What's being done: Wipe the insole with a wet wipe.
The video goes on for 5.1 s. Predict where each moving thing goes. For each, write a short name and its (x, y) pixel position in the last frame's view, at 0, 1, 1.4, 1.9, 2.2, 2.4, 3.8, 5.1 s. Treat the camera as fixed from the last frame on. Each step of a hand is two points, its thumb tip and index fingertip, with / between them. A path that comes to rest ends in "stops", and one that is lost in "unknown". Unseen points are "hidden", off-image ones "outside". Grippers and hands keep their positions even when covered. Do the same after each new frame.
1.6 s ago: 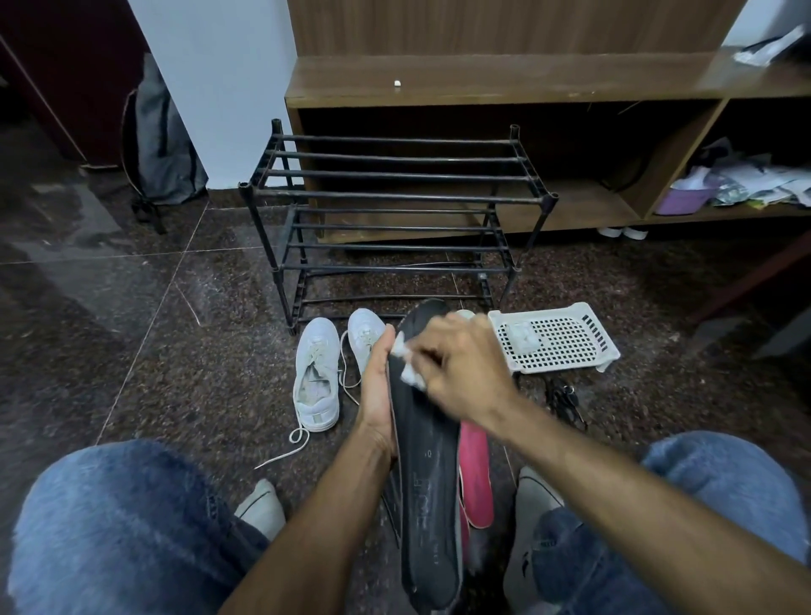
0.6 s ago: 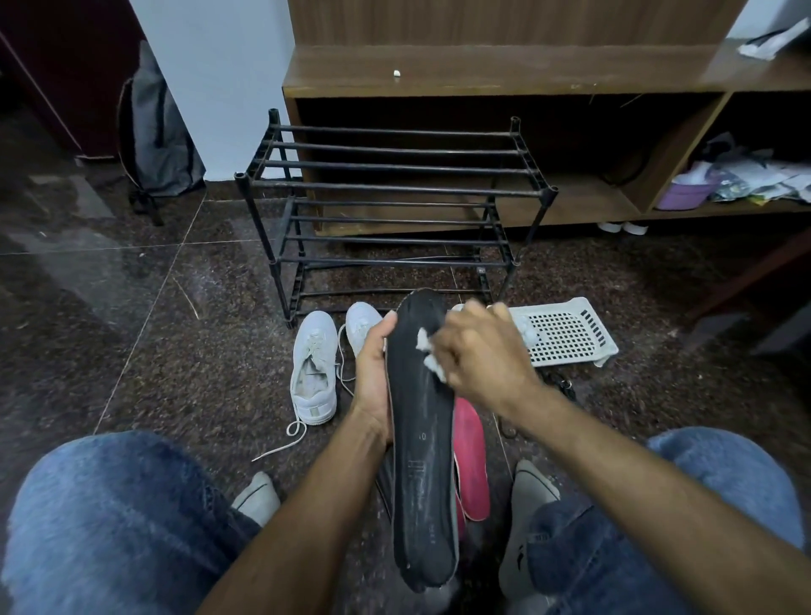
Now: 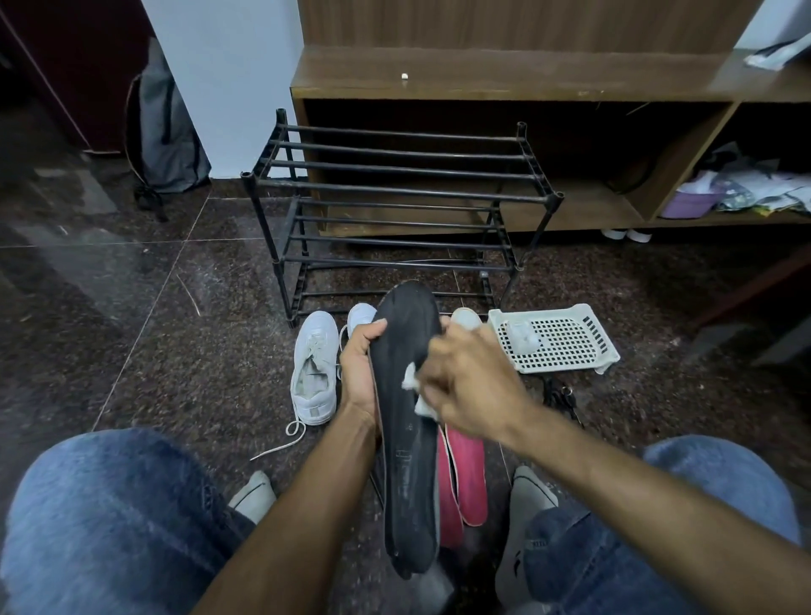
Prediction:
black insole: (409, 425) (421, 435) (423, 443) (416, 438) (407, 425) (426, 428) (419, 387) (400, 339)
white wet wipe: (417, 389) (435, 331) (441, 315) (436, 313) (402, 410) (413, 339) (409, 347) (416, 384)
left hand: (392, 323)/(429, 322) (422, 344)/(458, 348) (416, 325)/(466, 346) (414, 322)/(458, 340) (386, 311)/(435, 324) (396, 313)/(434, 314) (385, 314)/(434, 328) (359, 283)/(423, 298)
right hand: (425, 386)/(427, 396) (441, 321)/(438, 321) (449, 313)/(443, 314) (444, 308)/(438, 311) (407, 405)/(399, 404) (422, 330)/(416, 335) (415, 334)/(409, 335) (418, 379)/(414, 371)

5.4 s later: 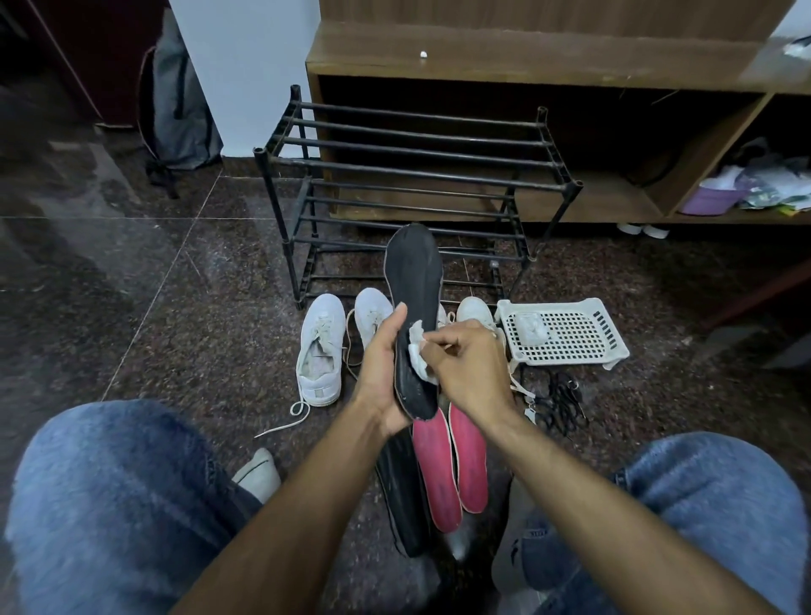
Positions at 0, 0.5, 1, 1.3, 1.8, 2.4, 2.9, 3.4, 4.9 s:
black insole: (414, 317) (404, 314) (401, 315) (415, 314) (406, 305) (416, 308) (424, 310) (433, 323) (404, 308)
white wet wipe: (419, 351) (415, 347) (405, 355) (411, 333) (389, 364) (411, 363) (421, 335) (421, 321) (406, 384)
left hand: (408, 309)/(457, 326) (394, 305)/(438, 320) (388, 307)/(437, 319) (394, 313)/(441, 324) (381, 304)/(432, 315) (390, 312)/(442, 319) (403, 319)/(448, 324) (410, 325)/(450, 330) (379, 312)/(429, 316)
right hand: (423, 338)/(416, 333) (426, 354)/(423, 327) (422, 369)/(403, 348) (414, 337)/(406, 331) (396, 371)/(382, 371) (419, 366)/(411, 370) (433, 341)/(422, 342) (431, 328)/(423, 327) (413, 393)/(407, 401)

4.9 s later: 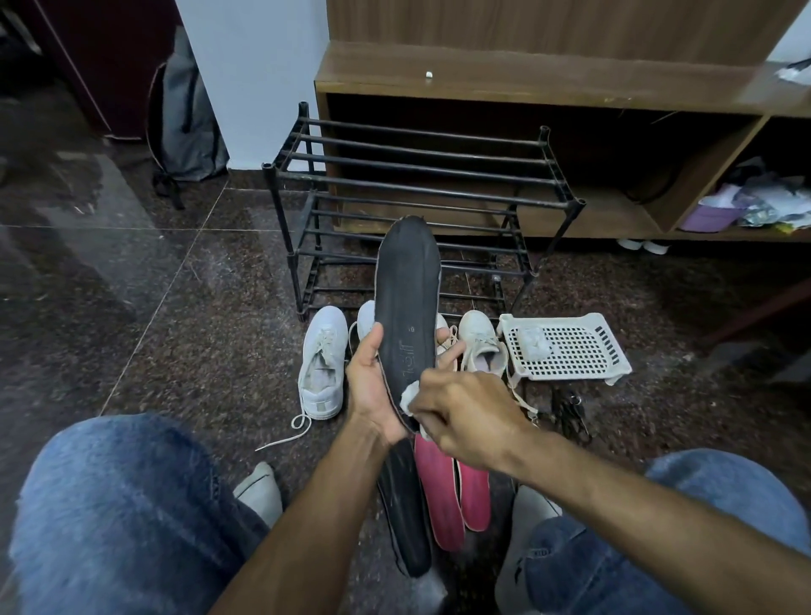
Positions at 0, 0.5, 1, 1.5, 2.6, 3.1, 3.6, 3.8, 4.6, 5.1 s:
black insole: (409, 323) (422, 327) (445, 336) (421, 348) (436, 391) (415, 386) (433, 405) (429, 406) (426, 418) (414, 388)
white wet wipe: (412, 401) (397, 372) (407, 377) (401, 399) (438, 334) (403, 406) (429, 317) (421, 364) (457, 297) (412, 383)
left hand: (385, 327)/(435, 331) (396, 325)/(444, 343) (410, 334)/(433, 343) (391, 311)/(440, 326) (418, 345)/(454, 346) (386, 312)/(437, 323) (411, 331)/(456, 335) (407, 336)/(446, 344) (432, 355)/(461, 356) (390, 325)/(433, 327)
right hand: (419, 409)/(413, 418) (398, 378)/(386, 379) (410, 378)/(398, 374) (400, 399)/(392, 398) (440, 323)/(433, 318) (401, 398)/(388, 394) (438, 315)/(433, 311) (426, 360)/(419, 356) (468, 296)/(462, 288) (422, 386)/(418, 387)

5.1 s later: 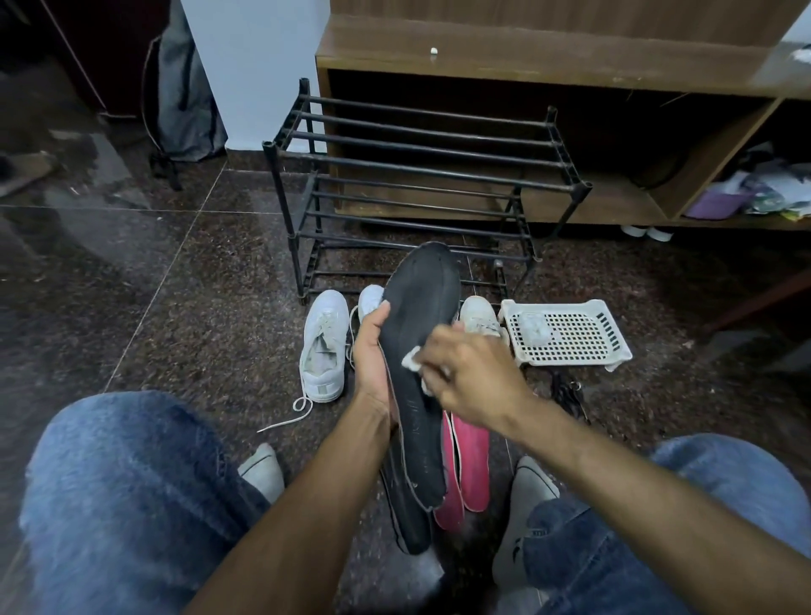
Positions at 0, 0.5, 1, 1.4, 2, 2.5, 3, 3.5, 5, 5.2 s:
black insole: (417, 370) (402, 365) (401, 352) (415, 326) (404, 320) (388, 316) (401, 309) (396, 303) (409, 325) (436, 339)
white wet wipe: (416, 365) (417, 416) (435, 365) (449, 331) (406, 368) (402, 417) (412, 391) (431, 400) (396, 404) (430, 323)
left hand: (394, 307)/(436, 310) (382, 302)/(432, 306) (371, 286)/(426, 285) (429, 323)/(465, 335) (384, 305)/(438, 318) (366, 310)/(423, 315) (382, 310)/(438, 318) (380, 301)/(436, 308) (385, 313)/(443, 336) (411, 320)/(463, 331)
right hand: (426, 368)/(421, 369) (418, 408)/(404, 405) (430, 355)/(432, 359) (455, 334)/(451, 325) (416, 367)/(410, 369) (404, 408)/(389, 404) (416, 382)/(403, 376) (437, 397)/(424, 399) (399, 400)/(387, 398) (434, 316)/(430, 314)

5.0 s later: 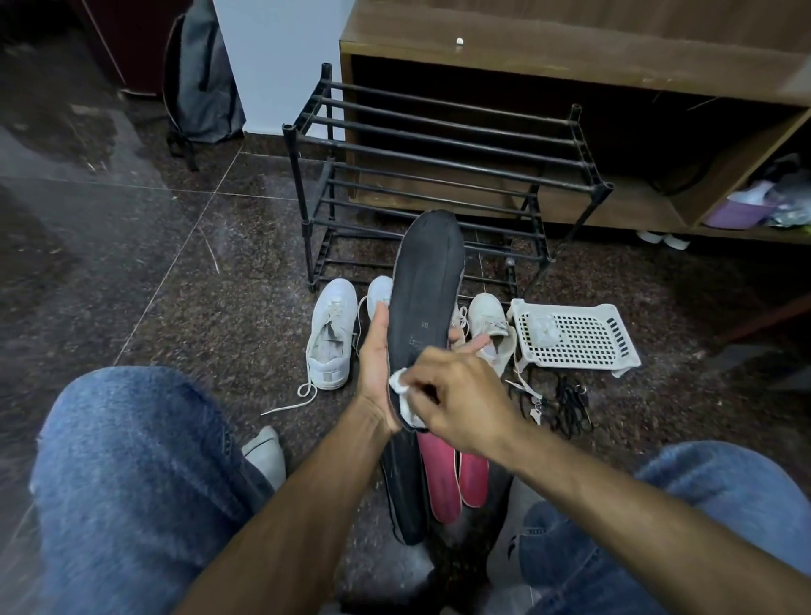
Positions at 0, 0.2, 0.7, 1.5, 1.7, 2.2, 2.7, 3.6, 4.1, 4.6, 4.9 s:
black insole: (421, 317) (447, 333) (439, 313) (416, 306) (420, 305) (423, 315) (425, 321) (432, 325) (432, 324) (444, 337) (445, 329)
white wet wipe: (404, 394) (442, 316) (437, 336) (420, 364) (415, 366) (424, 366) (428, 366) (433, 355) (433, 347) (452, 335) (434, 361)
left hand: (397, 304)/(453, 330) (423, 312)/(475, 326) (415, 301)/(463, 313) (388, 293)/(454, 314) (396, 293)/(459, 327) (399, 300)/(452, 326) (402, 305)/(462, 340) (404, 312)/(460, 327) (403, 312)/(455, 321) (419, 321)/(468, 331) (414, 321)/(467, 335)
right hand: (408, 391)/(396, 388) (448, 309)/(443, 307) (443, 321)/(437, 321) (451, 354)/(446, 347) (409, 370)/(421, 366) (406, 380)/(424, 388) (431, 365)/(425, 353) (431, 357)/(426, 347) (437, 339)/(430, 333) (456, 330)/(450, 330) (445, 360)/(444, 360)

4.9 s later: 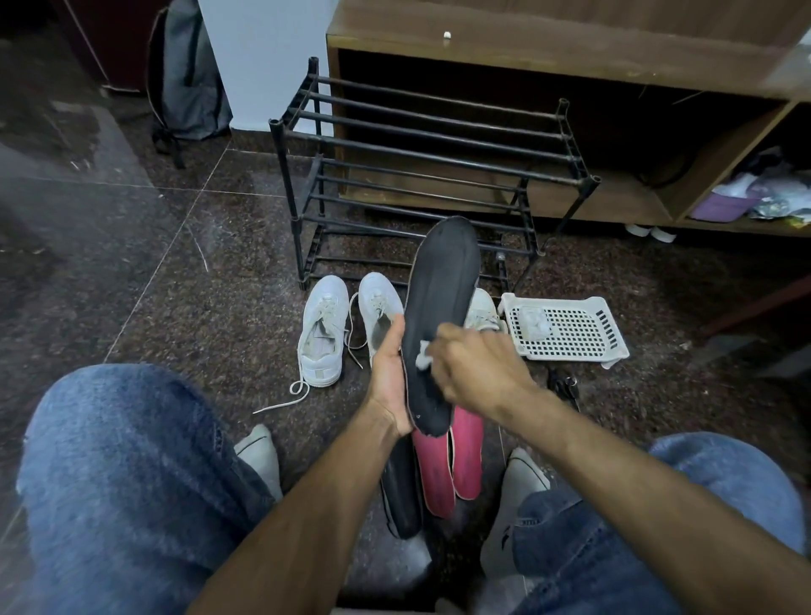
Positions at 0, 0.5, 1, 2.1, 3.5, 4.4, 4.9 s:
black insole: (435, 323) (439, 323) (416, 307) (427, 321) (361, 369) (328, 441) (329, 439)
white wet wipe: (424, 355) (436, 337) (425, 362) (405, 352) (405, 436) (401, 460) (402, 458)
left hand: (404, 316)/(456, 329) (410, 317)/(462, 330) (383, 300)/(447, 311) (402, 307)/(450, 321) (351, 367)/(379, 382) (314, 451)/(298, 445) (380, 452)/(378, 456)
right hand: (435, 353)/(434, 354) (446, 337)/(447, 345) (459, 397)/(459, 383) (414, 359)/(408, 364) (417, 437)/(406, 439) (403, 459)/(401, 459) (393, 451)/(398, 459)

